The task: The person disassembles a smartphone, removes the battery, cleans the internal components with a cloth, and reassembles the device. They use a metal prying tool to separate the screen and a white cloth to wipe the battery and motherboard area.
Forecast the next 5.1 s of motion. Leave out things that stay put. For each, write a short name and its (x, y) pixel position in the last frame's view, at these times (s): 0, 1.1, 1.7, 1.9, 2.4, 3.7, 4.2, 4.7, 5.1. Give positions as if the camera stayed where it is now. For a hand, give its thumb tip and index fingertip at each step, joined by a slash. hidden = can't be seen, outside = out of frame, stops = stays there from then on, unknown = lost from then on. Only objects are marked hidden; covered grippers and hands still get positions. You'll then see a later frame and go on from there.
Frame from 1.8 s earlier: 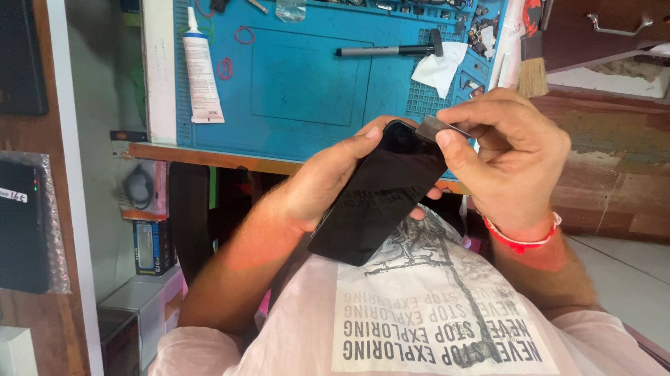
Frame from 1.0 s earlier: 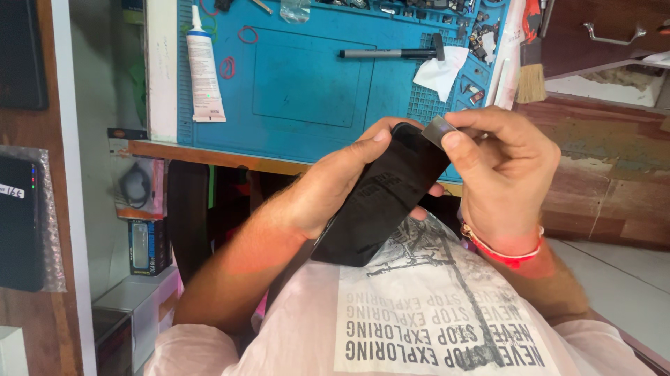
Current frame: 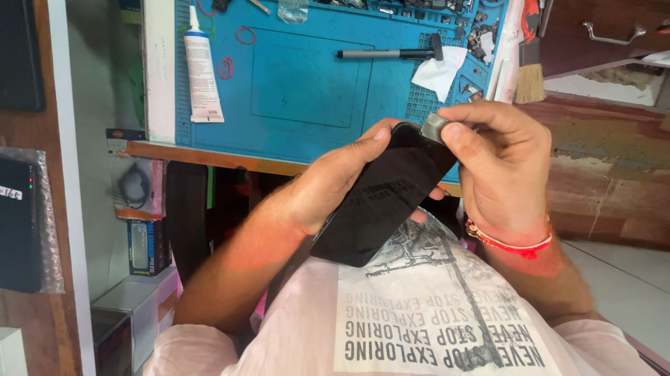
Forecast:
right hand: (450, 133)/(451, 115) (451, 136)/(458, 129) (453, 131)/(451, 116) (455, 132)/(452, 117) (453, 130)/(452, 117) (454, 135)/(459, 130) (457, 132)/(455, 124) (459, 128)/(454, 116) (455, 125)/(449, 116)

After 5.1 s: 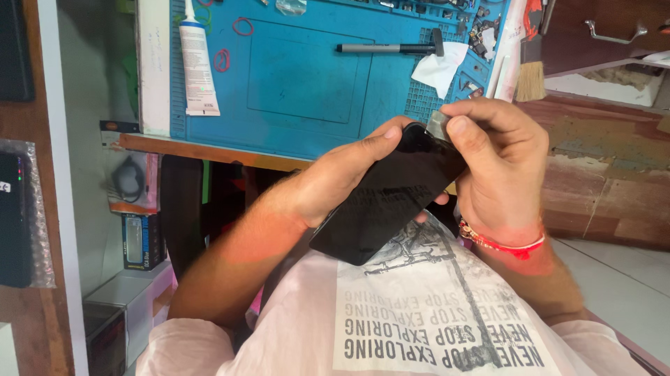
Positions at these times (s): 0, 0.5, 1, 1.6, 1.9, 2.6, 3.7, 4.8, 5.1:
black smartphone: (387, 193) (385, 193) (384, 194) (392, 192) (393, 192) (387, 191) (366, 186) (412, 161) (419, 156)
small metal prying blade: (438, 124) (432, 128) (432, 122) (432, 116) (435, 116) (491, 122) (455, 116) (424, 95) (424, 95)
left hand: (392, 125)/(436, 139) (390, 123)/(433, 134) (391, 123)/(436, 138) (396, 117)/(443, 151) (396, 117)/(443, 148) (388, 118)/(436, 146) (349, 112)/(407, 133) (421, 94)/(462, 128) (429, 93)/(467, 124)
right hand: (458, 124)/(452, 115) (449, 126)/(441, 117) (434, 128)/(444, 117) (444, 115)/(447, 104) (450, 116)/(452, 105) (506, 98)/(500, 106) (433, 118)/(454, 112) (523, 155)/(522, 122) (513, 147)/(501, 121)

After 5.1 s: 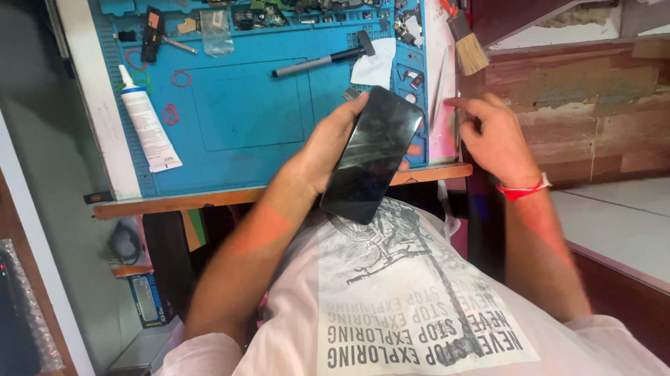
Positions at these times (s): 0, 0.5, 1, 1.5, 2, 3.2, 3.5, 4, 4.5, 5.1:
black smartphone: (372, 155) (350, 164) (349, 177) (342, 194) (341, 192) (342, 193) (344, 192) (345, 194) stops
clear plastic sheet: (447, 113) (512, 144) (519, 53) (474, 82) (458, 80) (473, 93) (469, 121) (472, 148) (485, 81) (484, 86)
left hand: (364, 94)/(409, 113) (332, 102)/(385, 115) (326, 108)/(391, 123) (323, 130)/(365, 133) (323, 129)/(369, 132) (325, 127)/(379, 136) (329, 128)/(379, 137) (332, 128)/(378, 138) (336, 131)/(375, 130) (338, 133)/(376, 132)
right hand: (468, 121)/(450, 100) (540, 153)/(519, 96) (473, 128)/(523, 33) (410, 112)/(411, 101) (392, 121)/(399, 115) (393, 125)/(394, 108) (394, 125)/(394, 106) (393, 128)/(389, 114) (389, 132)/(393, 120) (386, 132)/(389, 121)

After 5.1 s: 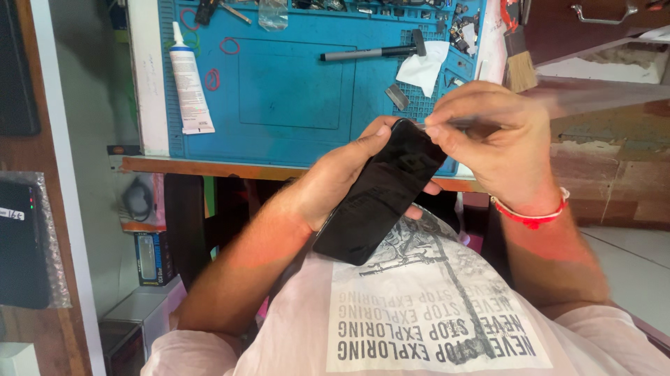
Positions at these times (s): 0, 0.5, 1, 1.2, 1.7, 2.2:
clear plastic sheet: (544, 99) (546, 84) (546, 68) (535, 117) (517, 189) (517, 177)
right hand: (432, 131)/(437, 121) (446, 135)/(445, 129) (443, 132)/(444, 126) (444, 144)/(447, 125) (439, 140)/(443, 128) (431, 140)/(438, 131)

